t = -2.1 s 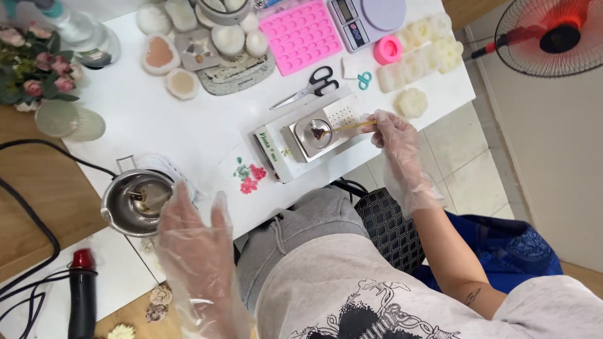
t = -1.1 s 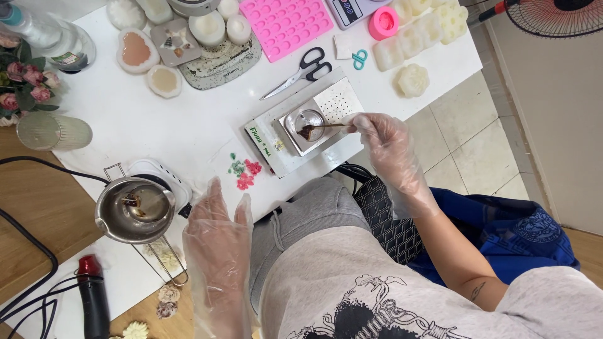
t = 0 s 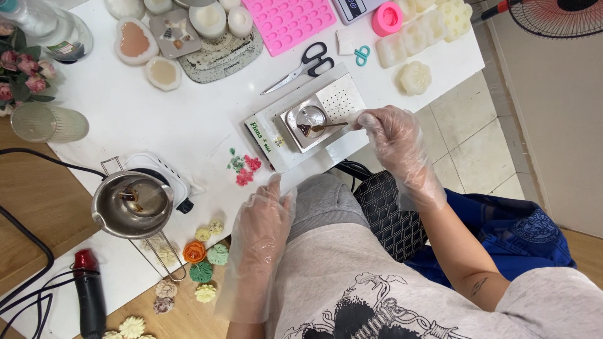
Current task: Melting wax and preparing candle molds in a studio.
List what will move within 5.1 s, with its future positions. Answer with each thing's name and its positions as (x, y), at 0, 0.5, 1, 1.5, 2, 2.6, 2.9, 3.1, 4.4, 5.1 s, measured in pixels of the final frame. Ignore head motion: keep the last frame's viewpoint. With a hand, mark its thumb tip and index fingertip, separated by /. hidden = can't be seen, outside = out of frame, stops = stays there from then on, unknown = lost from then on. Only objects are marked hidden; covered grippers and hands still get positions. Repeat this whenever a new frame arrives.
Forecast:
long gold spoon: (338, 124) (324, 114) (115, 186) (80, 219) (89, 211) (108, 212) (118, 199) (123, 193) (348, 117) (330, 127)
small brown wick piece: hidden hidden hidden hidden hidden (113, 213) (118, 204) (120, 200) (320, 115) (315, 119)
left hand: (291, 192)/(273, 175) (264, 208)/(246, 191) (134, 266)/(122, 264) (148, 250)/(154, 243) (149, 248)/(156, 239) (152, 248)/(157, 238) (148, 248)/(156, 238) (147, 248)/(153, 238) (159, 241)/(174, 231) (161, 244)/(175, 235)
right hand: (362, 117)/(355, 124) (369, 95)/(359, 102) (128, 175)/(130, 171) (101, 209)/(85, 207) (97, 207)/(100, 200) (110, 192)/(116, 194) (121, 175)/(127, 177) (132, 164)/(135, 171) (382, 110)/(368, 110) (350, 132)/(347, 128)

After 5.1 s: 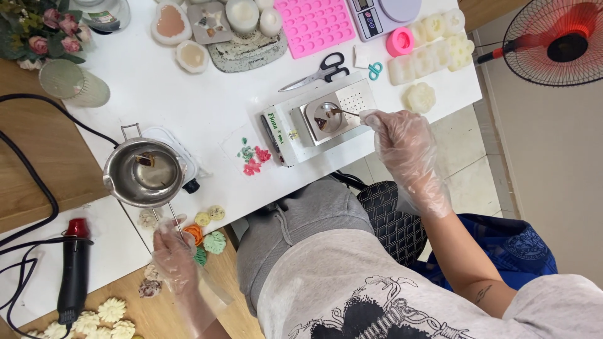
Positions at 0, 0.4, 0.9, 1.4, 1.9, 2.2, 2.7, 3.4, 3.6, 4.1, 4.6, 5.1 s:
long gold spoon: (350, 113) (344, 116) (195, 145) (117, 171) (126, 172) (126, 173) (123, 173) (128, 179) (137, 179) (135, 183) (142, 174) (137, 180)
left hand: (166, 225)/(180, 220) (167, 225)/(182, 221) (158, 223)/(174, 215) (156, 227)/(174, 217) (157, 227)/(172, 218) (158, 227)/(176, 217) (160, 228)/(171, 218) (128, 243)/(124, 241) (125, 241)/(122, 240) (108, 218)/(104, 210) (137, 174)/(133, 176) (126, 184)/(127, 188)
right hand: (368, 118)/(365, 116) (363, 122)/(363, 120) (225, 132)/(219, 132) (119, 167)/(132, 158) (125, 172)/(134, 162) (125, 168)/(134, 159) (121, 168)/(131, 160) (114, 162)/(124, 163) (132, 169)/(139, 163) (129, 172)/(143, 170) (135, 173)/(143, 171) (130, 170)/(140, 171)

